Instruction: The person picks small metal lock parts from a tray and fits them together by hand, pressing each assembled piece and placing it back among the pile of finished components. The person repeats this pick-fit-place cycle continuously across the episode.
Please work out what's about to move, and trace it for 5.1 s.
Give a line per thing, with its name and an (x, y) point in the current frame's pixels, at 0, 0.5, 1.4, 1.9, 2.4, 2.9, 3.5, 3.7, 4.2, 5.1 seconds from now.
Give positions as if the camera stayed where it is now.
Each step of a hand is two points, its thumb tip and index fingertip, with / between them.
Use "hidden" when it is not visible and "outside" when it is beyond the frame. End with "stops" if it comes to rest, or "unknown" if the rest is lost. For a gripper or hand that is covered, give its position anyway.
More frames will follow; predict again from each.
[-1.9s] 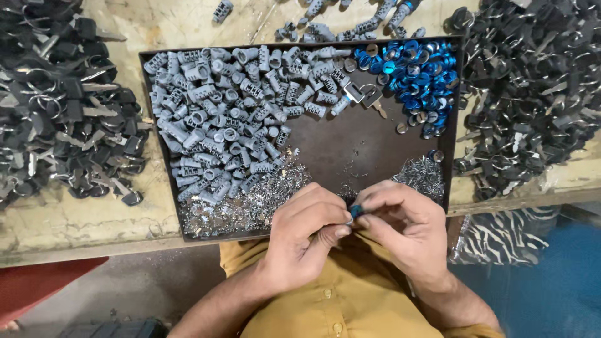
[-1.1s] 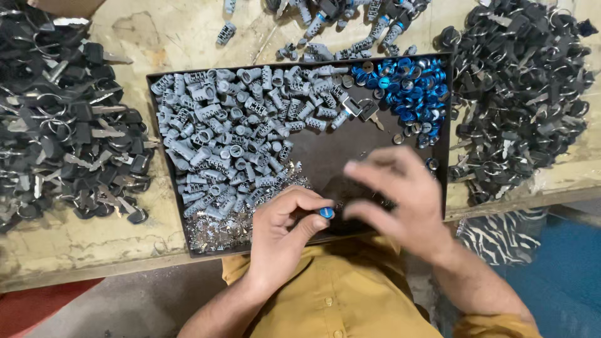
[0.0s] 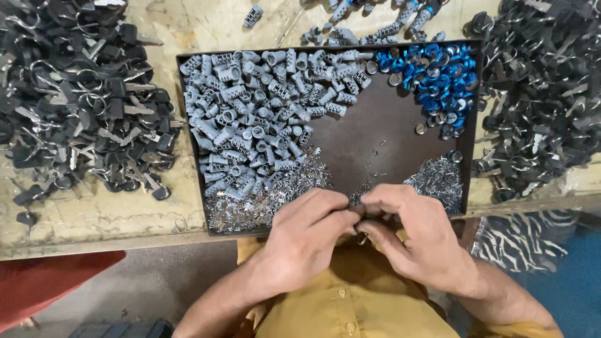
small metal lock shutter piece: hidden hidden (343, 232) (354, 225) (366, 218) (370, 225) (371, 224) (371, 225) (369, 224) (365, 225)
left hand: (350, 232)/(354, 214) (296, 204)/(289, 191) (341, 235)/(338, 235) (334, 223)/(328, 223) (359, 219)/(356, 221) (361, 223)/(357, 225) (363, 225)/(358, 225) (362, 224)/(358, 225) (362, 226)/(357, 225) (361, 229)/(356, 224)
right hand: (365, 224)/(369, 196) (390, 155)/(390, 128) (344, 231)/(352, 227) (392, 166)/(394, 156) (375, 221)/(374, 218) (375, 225)/(375, 222) (380, 228)/(378, 225) (379, 229)/(378, 224) (377, 228)/(374, 223) (374, 226)/(376, 222)

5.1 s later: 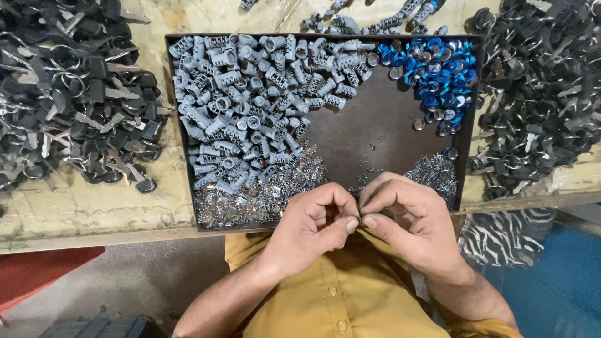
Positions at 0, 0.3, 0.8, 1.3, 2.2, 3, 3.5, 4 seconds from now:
small metal lock shutter piece: (360, 221) (353, 212) (332, 214) (340, 224) (375, 221) (371, 219) (374, 216) (387, 208)
left hand: (355, 225)/(351, 220) (349, 216)/(346, 214) (328, 214)/(326, 213) (335, 223)/(332, 224) (367, 220)/(367, 221) (364, 219)/(360, 216) (368, 217)/(363, 215) (381, 210)/(379, 210)
right hand: (368, 222)/(370, 218) (386, 204)/(391, 182) (427, 200)/(429, 188) (446, 186)/(448, 181) (379, 220)/(391, 214) (372, 222)/(384, 215) (378, 220)/(387, 214) (391, 206)/(400, 204)

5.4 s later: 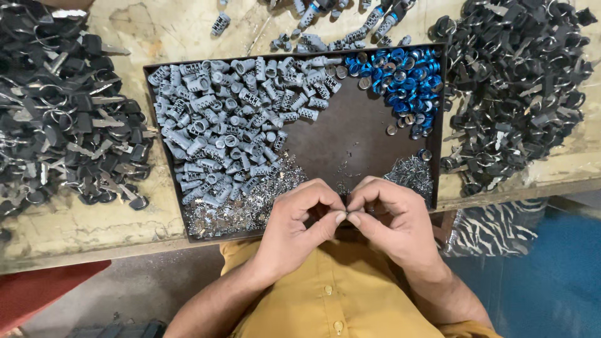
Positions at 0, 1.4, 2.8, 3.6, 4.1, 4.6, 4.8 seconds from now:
small metal lock shutter piece: (347, 213) (336, 212) (335, 213) (333, 214) (330, 210) hidden hidden
left hand: (339, 216)/(334, 215) (329, 217)/(327, 217) (330, 214)/(325, 215) (329, 215)/(326, 216) (327, 208)/(323, 210) (247, 228)/(245, 230) (223, 232)/(218, 234)
right hand: (354, 217)/(354, 211) (344, 215)/(340, 205) (340, 218)/(344, 214) (337, 220)/(342, 213) (335, 217)/(343, 210) (366, 174)/(370, 162) (364, 171)/(369, 163)

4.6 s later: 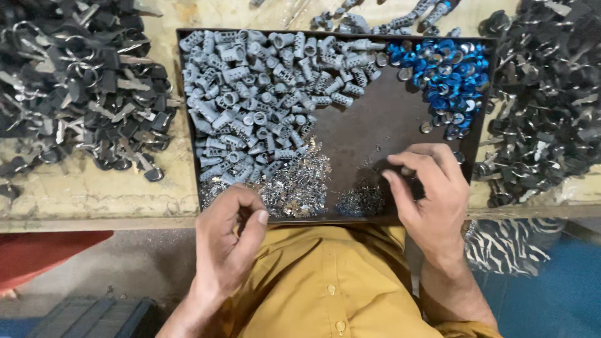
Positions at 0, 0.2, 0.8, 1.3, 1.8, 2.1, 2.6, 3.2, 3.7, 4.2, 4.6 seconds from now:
small metal lock shutter piece: hidden hidden hidden (321, 207) (323, 227) (325, 239) hidden hidden (365, 215) (362, 215) (352, 210)
left hand: (261, 214)/(259, 217) (234, 217)/(230, 218) (177, 197)/(178, 187) (317, 215)/(312, 205) (297, 218)/(295, 204) (320, 243)/(323, 236) (328, 222)/(322, 222) (334, 221)/(329, 222) (358, 213)/(354, 214) (357, 214)/(351, 214) (348, 212)/(347, 214)
right hand: (390, 173)/(396, 159) (388, 169)/(395, 161) (315, 194)/(310, 188) (329, 212)/(329, 203) (323, 223)/(322, 214) (329, 244)/(335, 234) (386, 188)/(398, 172) (398, 175)/(405, 167) (372, 215)/(373, 213) (371, 219)/(381, 205) (445, 200)/(449, 191)

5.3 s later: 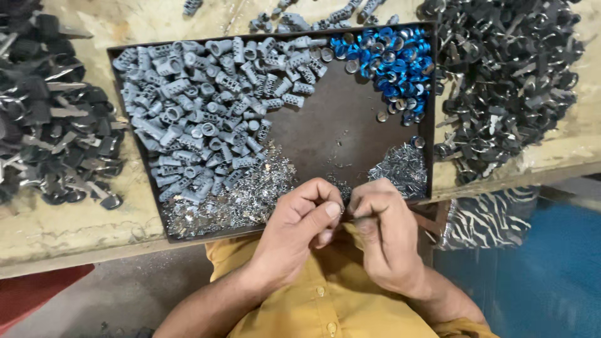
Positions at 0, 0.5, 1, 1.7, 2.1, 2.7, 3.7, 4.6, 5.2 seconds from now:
small metal lock shutter piece: (341, 208) (343, 212) (342, 212) (335, 204) (306, 189) (310, 198) (318, 211) hidden hidden
grey slotted lock cylinder: hidden hidden hidden hidden hidden (317, 185) (321, 211) (301, 211) hidden
left hand: (336, 208)/(335, 214) (332, 210)/(336, 214) (336, 210)/(336, 214) (327, 203)/(326, 205) (302, 191)/(302, 195) (306, 198)/(302, 202) (318, 214)/(302, 213) (298, 213)/(294, 210) (307, 212)/(303, 207)
right hand: (364, 212)/(364, 213) (347, 212)/(358, 208) (346, 211)/(357, 207) (341, 202)/(348, 197) (338, 157)/(339, 139) (327, 195)/(326, 173) (331, 208)/(325, 199) (357, 86)/(355, 71) (355, 110)/(347, 93)

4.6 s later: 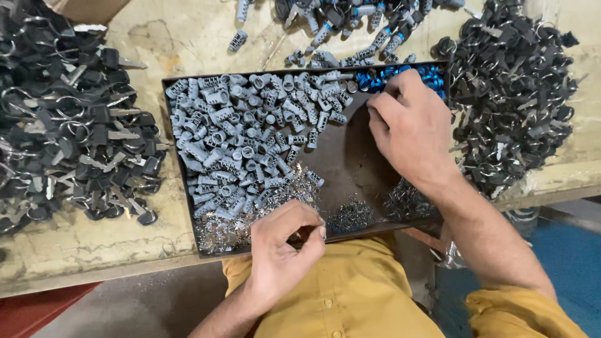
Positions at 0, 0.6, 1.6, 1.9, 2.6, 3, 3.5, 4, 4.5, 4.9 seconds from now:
grey slotted lock cylinder: (322, 228) hidden (344, 227) (334, 224) (329, 224) (332, 225) (333, 217) (334, 219) (335, 221) (321, 220)
blue metal cap: hidden hidden (351, 224) (339, 223) (332, 222) (335, 220) (342, 220) (343, 220) (344, 221) (330, 220)
black-headed keys on a ring: hidden hidden hidden hidden (460, 135) (550, 133) (428, 222) (359, 239) (359, 217) (355, 213)
left hand: (319, 229)/(315, 226) (327, 229)/(324, 224) (343, 230)/(336, 227) (339, 226)/(332, 207) (332, 229)/(337, 218) (331, 222)/(338, 216) (340, 224)/(345, 212) (334, 239)/(349, 226) (340, 224)/(342, 209) (324, 213)/(333, 213)
right hand: (374, 113)/(373, 101) (371, 135)/(366, 120) (358, 229)/(353, 214) (348, 244)/(344, 215) (461, 152)/(458, 135) (542, 145)/(550, 150) (435, 218)/(425, 210) (362, 242)/(367, 230) (357, 227)/(340, 193) (349, 239)/(346, 208)

